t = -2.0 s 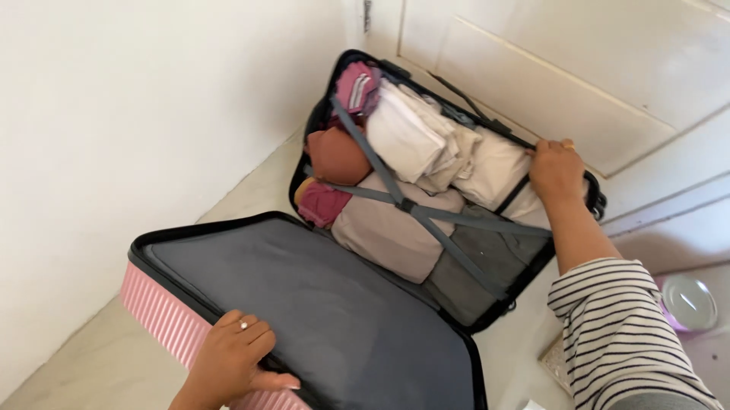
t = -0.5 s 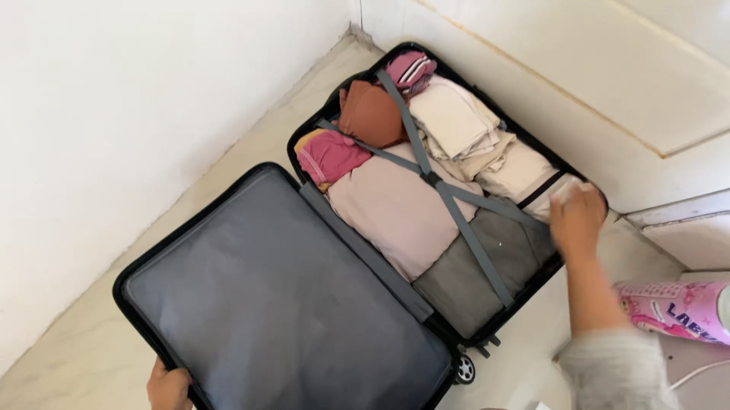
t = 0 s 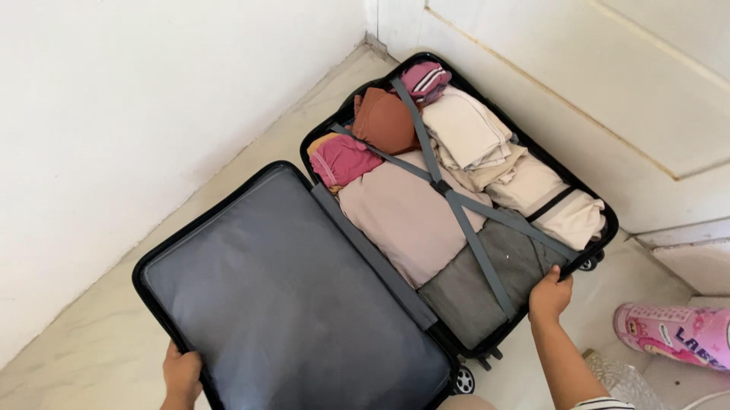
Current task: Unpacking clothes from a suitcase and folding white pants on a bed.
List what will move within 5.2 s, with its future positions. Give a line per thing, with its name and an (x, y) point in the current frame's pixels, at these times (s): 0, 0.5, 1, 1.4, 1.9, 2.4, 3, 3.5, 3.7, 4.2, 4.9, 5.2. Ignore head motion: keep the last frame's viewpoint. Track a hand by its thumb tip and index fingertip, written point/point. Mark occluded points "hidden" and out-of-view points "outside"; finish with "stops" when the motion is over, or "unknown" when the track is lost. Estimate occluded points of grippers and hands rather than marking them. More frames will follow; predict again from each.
pink hard-shell suitcase: (371, 256) (363, 242) (347, 221) (338, 214) (334, 217) (342, 222) (330, 222) stops
gray fabric divider flap: (299, 305) (292, 300) (277, 286) (270, 281) (263, 289) (271, 284) (265, 292) stops
left hand: (196, 357)/(189, 329) (204, 367)/(197, 368) (188, 343)/(182, 353) (179, 343)/(166, 333) (298, 350)/(278, 298) (271, 357)/(281, 312) (281, 360)/(279, 315) (272, 357)/(279, 338) (279, 371)/(285, 319) (243, 373)/(259, 349) (154, 277)/(148, 263) (174, 358)/(172, 335)
right hand: (557, 266)/(563, 268) (547, 236)/(550, 242) (523, 222)/(526, 204) (506, 219)/(524, 196) (483, 237)/(511, 214) (489, 265)/(521, 243) (328, 360)/(379, 325) (300, 392)/(351, 341) (301, 396)/(351, 345) (299, 395)/(350, 346) (375, 372)/(382, 369) (341, 371)/(348, 367)

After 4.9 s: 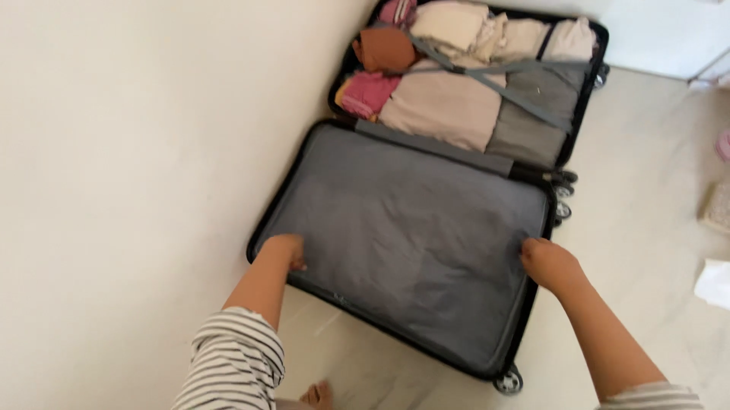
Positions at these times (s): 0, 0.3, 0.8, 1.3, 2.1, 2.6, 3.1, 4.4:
left hand: (305, 264)/(294, 257) (351, 317)/(338, 304) (342, 337)/(323, 319) (323, 307)/(322, 305) (322, 308)/(323, 308) (326, 316)/(326, 313) (320, 325)/(323, 323) (237, 280)/(240, 282)
right hand: (524, 252)/(527, 252) (497, 259)/(499, 258) (386, 307)/(389, 304) (366, 330)/(366, 318) (327, 332)/(331, 323) (335, 327)/(335, 316) (326, 341)/(321, 337) (330, 354)/(334, 348)

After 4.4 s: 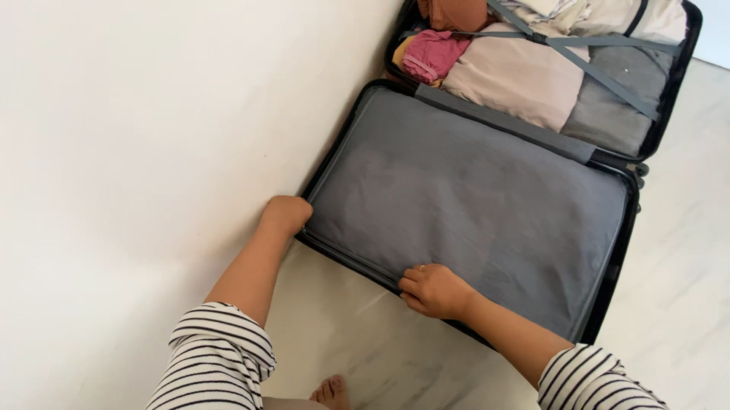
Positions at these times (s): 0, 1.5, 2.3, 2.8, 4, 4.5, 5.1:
left hand: (290, 219)/(292, 222) (302, 240)/(302, 240) (330, 217)/(325, 190) (331, 215)/(326, 189) (333, 217)/(328, 194) (328, 216)/(323, 193) (381, 247)/(389, 233)
right hand: (404, 295)/(407, 290) (303, 213)/(306, 216) (337, 138)/(337, 137) (366, 85)/(368, 82) (381, 83)/(383, 75) (367, 170)/(363, 164) (395, 274)/(387, 270)

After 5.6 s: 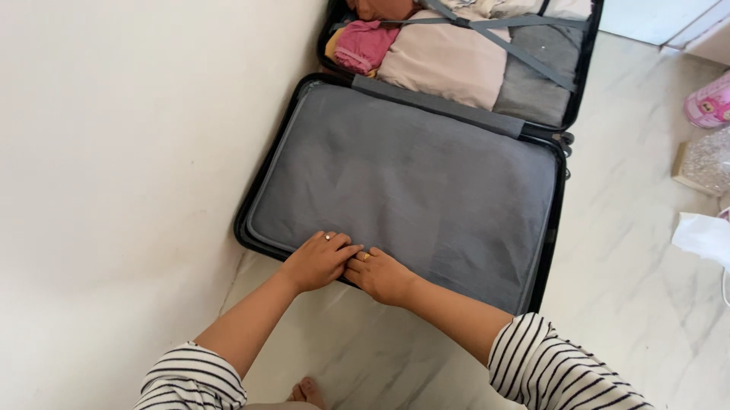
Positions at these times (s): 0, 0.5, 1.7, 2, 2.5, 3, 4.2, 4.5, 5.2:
left hand: (344, 262)/(356, 250) (341, 263)/(360, 245) (352, 263)/(380, 252) (367, 273)/(399, 265) (422, 297)/(434, 296) (440, 305)/(444, 306) (439, 322)/(445, 318) (444, 326)/(452, 319) (442, 324)/(445, 317)
right hand: (364, 280)/(350, 274) (362, 277)/(349, 269) (403, 301)/(402, 298) (442, 318)/(440, 314) (477, 328)/(475, 327) (463, 322)/(466, 323) (535, 270)/(527, 257) (559, 222)/(551, 214) (563, 153)/(558, 148)

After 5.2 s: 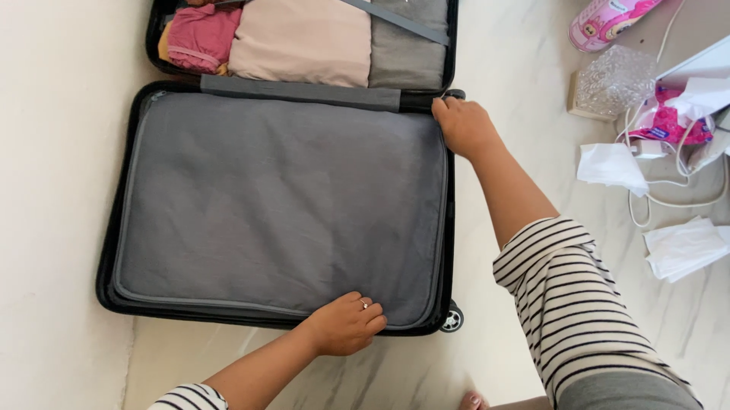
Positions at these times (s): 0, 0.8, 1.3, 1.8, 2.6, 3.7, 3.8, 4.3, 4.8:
gray fabric divider flap: (285, 205) (285, 205) (285, 205) (263, 243) (244, 254) (234, 223) (230, 222) (288, 114) (316, 58)
left hand: (370, 335)/(369, 327) (349, 333)/(350, 317) (170, 236)/(151, 236) (179, 229)/(149, 230) (88, 228)/(95, 212) outside outside (69, 135)/(75, 106) (93, 6)/outside
right hand: (447, 118)/(441, 113) (433, 167)/(430, 149) (426, 222)/(423, 204) (332, 329)/(324, 295) (284, 336)/(308, 304) (321, 294)/(315, 278) (342, 289)/(337, 276) (439, 30)/(457, 16) outside

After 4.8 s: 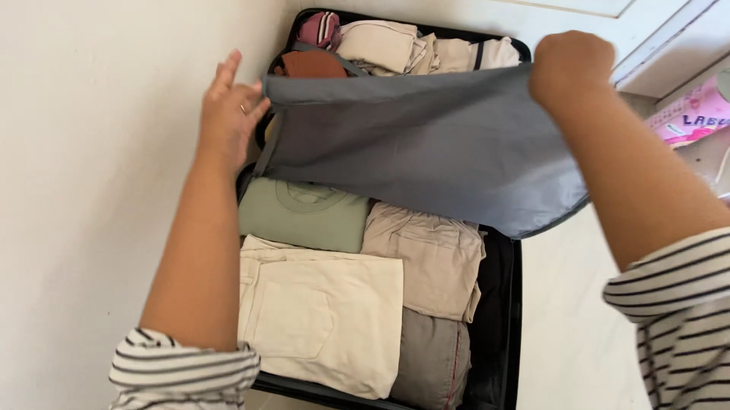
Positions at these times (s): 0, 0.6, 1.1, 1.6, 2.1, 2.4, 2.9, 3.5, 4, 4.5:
gray fabric divider flap: (422, 142) (401, 129) (394, 139) (402, 133) (414, 104) (419, 105) (402, 124) stops
left hand: (258, 88)/(249, 61) (343, 229)/(319, 196) (342, 234)/(317, 202) (342, 236)/(317, 203) (343, 240)/(320, 206) (344, 239)/(321, 205) (341, 237)/(316, 204) (336, 243)/(316, 208) (298, 264)/(284, 233) (280, 282)/(255, 246)
right hand: (551, 73)/(551, 68) (529, 89)/(524, 54) (421, 133)/(421, 108) (442, 122)/(440, 94) (437, 64)/(456, 19) (425, 81)/(460, 24) (389, 224)/(380, 195) (429, 225)/(434, 198) (535, 210)/(550, 194) (545, 214)/(567, 193)

